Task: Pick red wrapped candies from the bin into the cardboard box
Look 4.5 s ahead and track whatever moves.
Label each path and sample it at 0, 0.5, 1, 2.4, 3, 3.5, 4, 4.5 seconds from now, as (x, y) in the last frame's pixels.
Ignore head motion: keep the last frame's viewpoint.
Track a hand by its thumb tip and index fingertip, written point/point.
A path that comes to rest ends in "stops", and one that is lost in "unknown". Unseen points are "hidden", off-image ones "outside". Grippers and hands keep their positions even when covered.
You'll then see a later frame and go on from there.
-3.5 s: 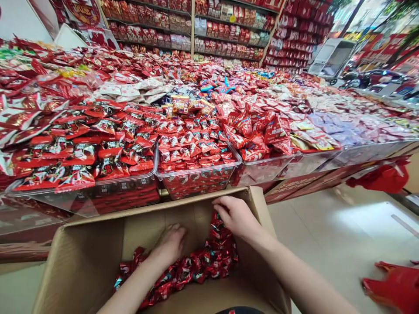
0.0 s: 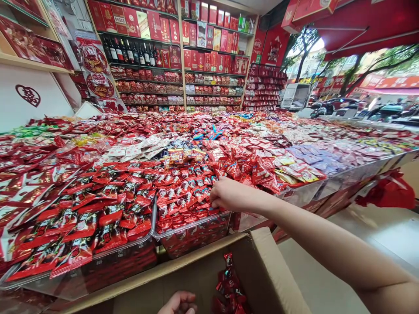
red wrapped candy: hidden hidden hidden (201, 291) (208, 303) (205, 249) (167, 213) (158, 219)
right hand: (215, 204)/(214, 207) (223, 201)/(221, 202) (257, 269)/(256, 274) (210, 294)/(209, 293) outside/(206, 288) (209, 253)/(208, 249) (170, 208)/(169, 209) (163, 220)/(160, 221)

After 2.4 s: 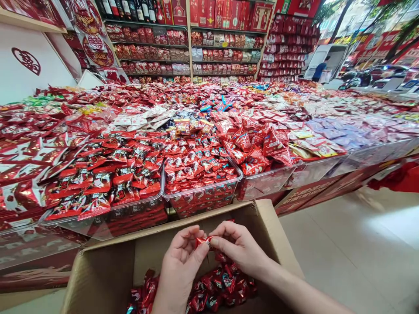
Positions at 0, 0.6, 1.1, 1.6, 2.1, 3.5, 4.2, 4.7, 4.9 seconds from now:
red wrapped candy: (204, 241) (209, 250) (208, 206) (172, 176) (163, 182) hidden hidden hidden hidden
red wrapped candy: hidden hidden hidden hidden hidden (199, 258) (217, 246) (204, 255) (201, 244)
left hand: (203, 242)/(198, 231) (211, 252)/(208, 260) (163, 202)/(169, 185) (166, 188)/(169, 178) (159, 190)/(164, 179) (205, 259)/(202, 259) (195, 249)/(203, 251) (203, 258)/(205, 263) (187, 258)/(193, 252)
right hand: (211, 243)/(211, 242) (214, 262)/(208, 239) (212, 209)/(211, 207) (174, 172)/(173, 172) (168, 183)/(165, 184) (218, 235)/(213, 236) (215, 231)/(219, 239) (208, 273)/(203, 259) (208, 249)/(204, 243)

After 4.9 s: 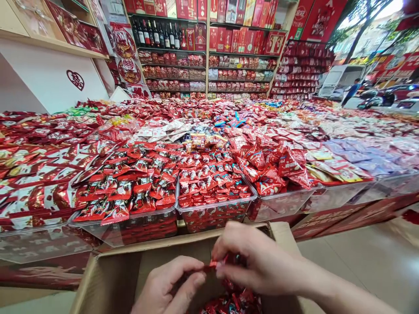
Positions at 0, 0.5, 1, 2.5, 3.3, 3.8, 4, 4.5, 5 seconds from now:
red wrapped candy: (215, 264) (196, 186) (196, 189) hidden hidden hidden hidden hidden hidden
left hand: (200, 278)/(206, 272) (151, 242)/(150, 236) (152, 243)/(150, 237) (194, 200)/(195, 206) (194, 199)/(193, 207) (194, 199)/(192, 207) (196, 198)/(194, 204) (196, 187)/(192, 186) (199, 188)/(202, 186)
right hand: (223, 271)/(219, 264) (197, 191)/(198, 185) (197, 194)/(199, 194) (208, 183)/(203, 186) (206, 181)/(201, 184) (205, 187)/(199, 188) (203, 190)/(198, 189) (202, 188)/(199, 188) (212, 189)/(206, 194)

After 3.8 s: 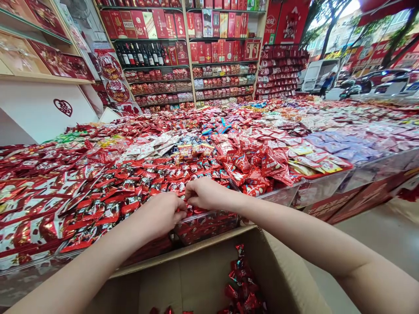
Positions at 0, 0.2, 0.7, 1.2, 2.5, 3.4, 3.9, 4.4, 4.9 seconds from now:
left hand: (182, 213)/(182, 221) (184, 211)/(184, 218) (182, 201)/(179, 200) (186, 201)/(190, 199) (175, 188)/(176, 188) (177, 197)/(178, 197) (185, 200)/(187, 207) (184, 203)/(182, 213) (180, 207)/(184, 211)
right hand: (192, 199)/(187, 200) (191, 202)/(186, 202) (190, 201)/(187, 201) (199, 200)/(194, 206) (199, 218)/(196, 224) (191, 200)/(192, 202) (207, 202)/(206, 204) (205, 206)/(206, 213) (192, 210)/(196, 212)

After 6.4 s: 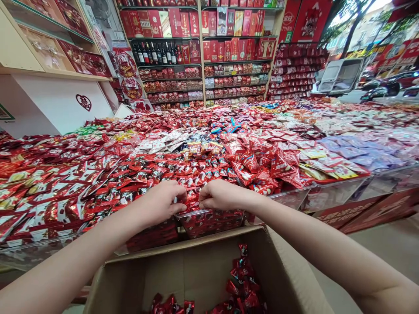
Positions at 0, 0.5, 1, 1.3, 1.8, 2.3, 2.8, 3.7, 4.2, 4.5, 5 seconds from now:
red wrapped candy: hidden hidden hidden hidden hidden (200, 289) (208, 264) (195, 195) stops
left hand: (186, 205)/(186, 206) (186, 208)/(184, 212) (186, 204)/(184, 208) (183, 198)/(184, 197) unknown
right hand: (203, 207)/(203, 209) (200, 199)/(197, 198) (194, 203)/(191, 202) (193, 203)/(190, 197) (209, 251)/(201, 252) (212, 299)/(205, 271) (213, 264)/(213, 269) (199, 192)/(200, 189) (205, 193)/(205, 195) (205, 195)/(202, 197) (207, 200)/(203, 200)

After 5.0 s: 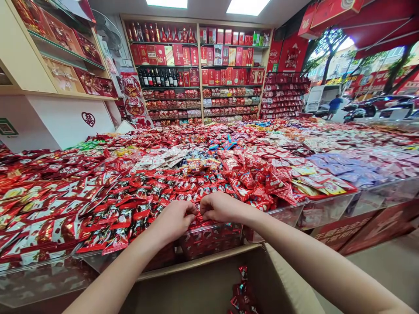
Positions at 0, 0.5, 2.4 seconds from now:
left hand: (193, 215)/(198, 219) (194, 214)/(197, 217) (254, 308)/(258, 312)
right hand: (207, 216)/(203, 216) (212, 205)/(211, 207) (256, 292)/(245, 272)

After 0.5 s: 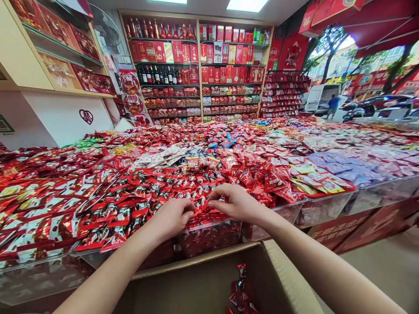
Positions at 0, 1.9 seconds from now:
left hand: (193, 213)/(196, 216) (252, 305)/(256, 309)
right hand: (211, 204)/(210, 206) (254, 290)/(244, 271)

